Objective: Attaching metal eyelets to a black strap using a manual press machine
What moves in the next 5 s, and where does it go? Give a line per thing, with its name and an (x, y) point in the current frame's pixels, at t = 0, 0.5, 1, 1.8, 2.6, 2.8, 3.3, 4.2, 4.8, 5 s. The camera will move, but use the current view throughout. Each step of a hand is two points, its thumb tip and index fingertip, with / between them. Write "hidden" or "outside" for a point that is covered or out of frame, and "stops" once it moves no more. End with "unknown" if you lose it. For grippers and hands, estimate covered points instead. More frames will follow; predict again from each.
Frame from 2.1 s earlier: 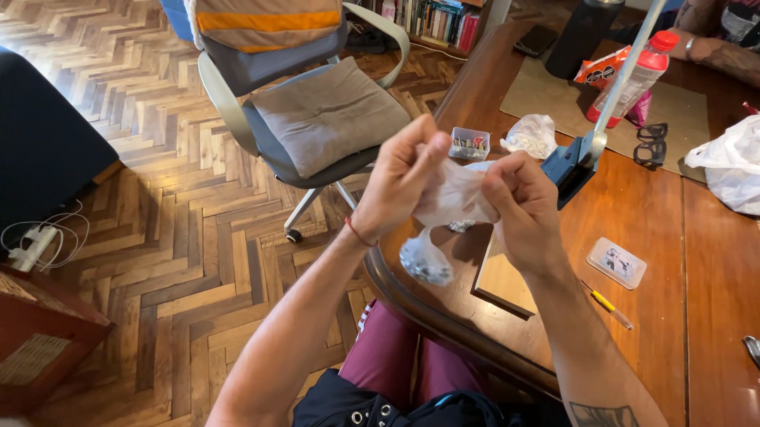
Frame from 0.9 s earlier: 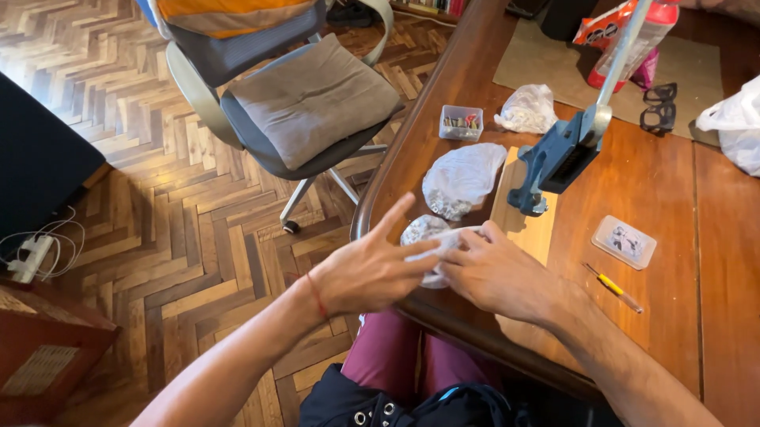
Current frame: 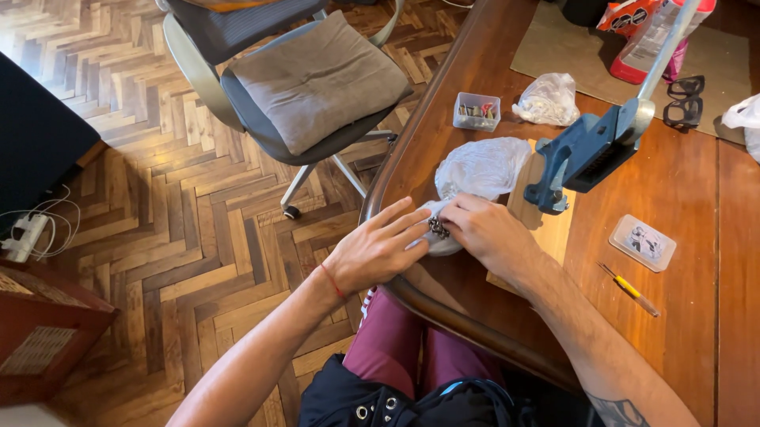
black garment with eyelet strap: (410, 396) (410, 396) outside outside outside outside outside outside outside outside
small silver metal stud: hidden hidden (528, 297) outside outside outside outside outside hidden hidden
left hand: (424, 245)/(426, 243) (437, 300)/(424, 278) outside outside outside outside outside outside outside outside
right hand: (444, 225)/(448, 224) (495, 207)/(497, 205) (528, 302)/(531, 296) outside outside outside outside outside outside outside

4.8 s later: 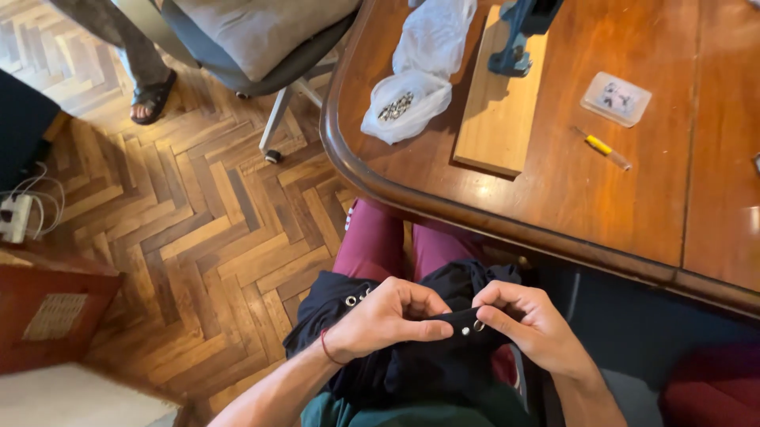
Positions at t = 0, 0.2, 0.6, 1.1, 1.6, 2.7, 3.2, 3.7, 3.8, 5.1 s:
black garment with eyelet strap: (427, 338) (435, 347) (506, 365) (504, 176) (494, 146) (481, 152) (483, 147) (482, 146) (481, 147) (481, 138)
left hand: (451, 330)/(452, 329) (451, 331)/(455, 326) (512, 347)/(516, 321) (523, 66)/(515, 70) (510, 34)/(497, 35) (515, 55)/(518, 31) (515, 50)/(515, 37) (517, 40)/(516, 34) (517, 38)/(516, 34) (521, 46)/(519, 36)
right hand: (478, 310)/(476, 322) (489, 306)/(491, 314) (616, 318)/(608, 304) (586, 79)/(583, 95) (543, 49)/(544, 60) (521, 66)/(531, 46) (520, 65)/(531, 47) (531, 73)/(535, 60) (531, 72)/(535, 57) outside

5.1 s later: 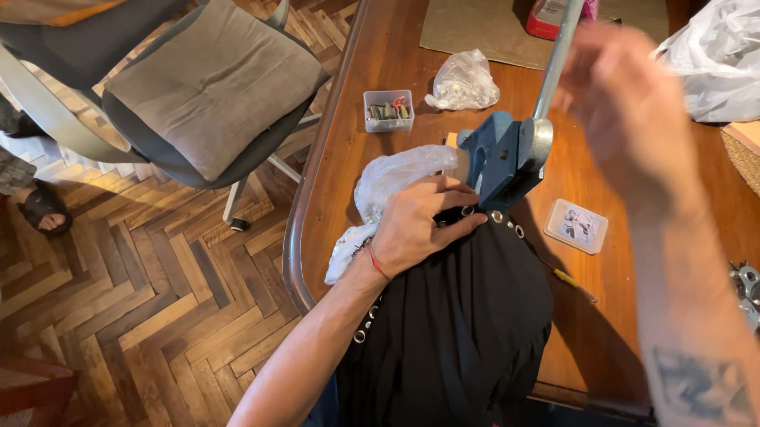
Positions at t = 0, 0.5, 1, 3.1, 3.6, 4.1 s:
black garment with eyelet strap: (451, 314) (450, 317) (448, 328) (464, 291) (462, 296) (443, 315)
blue manual press with metal lever: (506, 157) (501, 165) (494, 178) hidden hidden (472, 162)

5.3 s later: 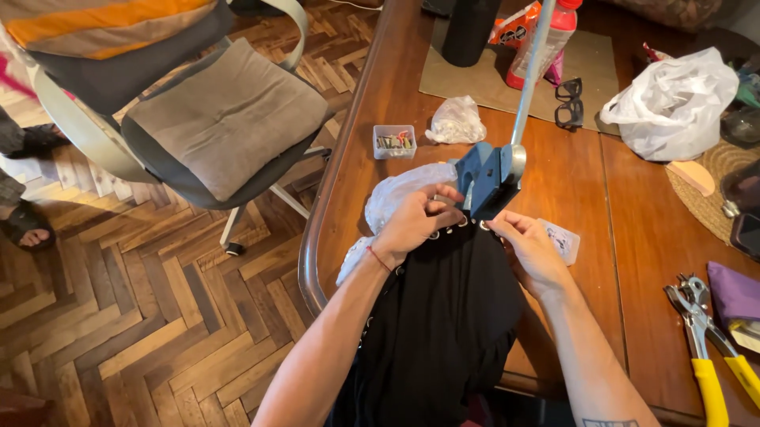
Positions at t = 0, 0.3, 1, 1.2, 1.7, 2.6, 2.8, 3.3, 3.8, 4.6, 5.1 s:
black garment with eyelet strap: (442, 320) (439, 325) (430, 394) (417, 425) outside outside outside outside outside outside outside
left hand: (462, 221)/(462, 200) (471, 243)/(473, 222) (482, 346)/(480, 344) (454, 365)/(464, 358) outside outside outside outside outside outside/(412, 426) outside/(361, 413)
right hand: (492, 223)/(491, 233) (494, 233)/(492, 242) (514, 330)/(501, 329) (512, 356)/(490, 342) (500, 425)/(473, 384) outside outside outside outside outside outside/(493, 425)

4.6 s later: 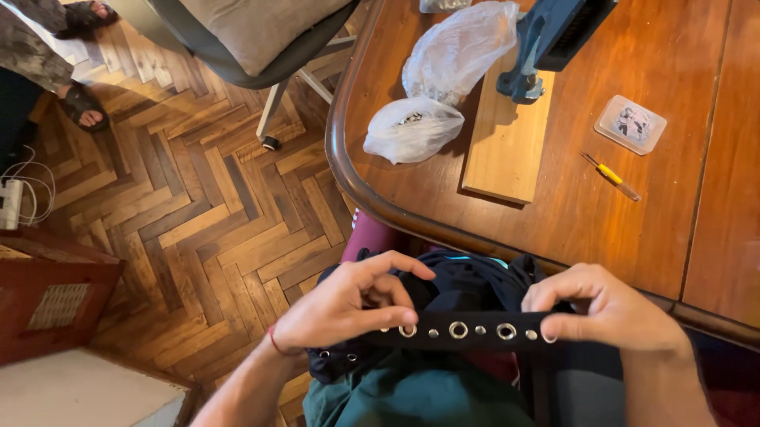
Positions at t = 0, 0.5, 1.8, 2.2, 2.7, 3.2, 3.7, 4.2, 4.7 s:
black garment with eyelet strap: (439, 311) (427, 322) (430, 353) (423, 356) (416, 353) stops
left hand: (417, 319)/(430, 280) (367, 309)/(380, 262) (522, 367)/(497, 331) (497, 400)/(505, 311) (495, 381)/(498, 323) (488, 389)/(497, 326) (491, 386)/(499, 324) (485, 386)/(493, 327) (490, 385)/(488, 324)
right hand: (538, 333)/(544, 336) (543, 320)/(515, 302) (515, 406)/(519, 399) (510, 393)/(517, 382) (509, 379)/(509, 377) (509, 380)/(512, 383) (509, 370)/(511, 372) (514, 364)/(504, 365) (489, 386)/(496, 383)

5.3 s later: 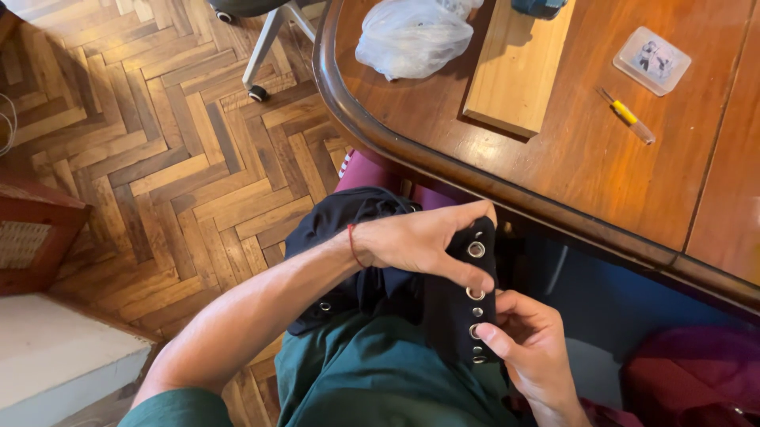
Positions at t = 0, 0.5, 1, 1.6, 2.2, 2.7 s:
black garment with eyelet strap: (398, 289) (435, 275) (410, 263) (377, 298) (342, 302) (349, 380)
left hand: (490, 289)/(485, 247) (491, 195)/(497, 171) (428, 170)/(429, 145) outside/(403, 315) (236, 327)/(273, 324) outside/(268, 389)
right hand: (476, 327)/(483, 322) (529, 319)/(525, 308) (560, 278)/(540, 268) (473, 410)/(467, 409) (379, 273)/(359, 237) (444, 376)/(464, 309)

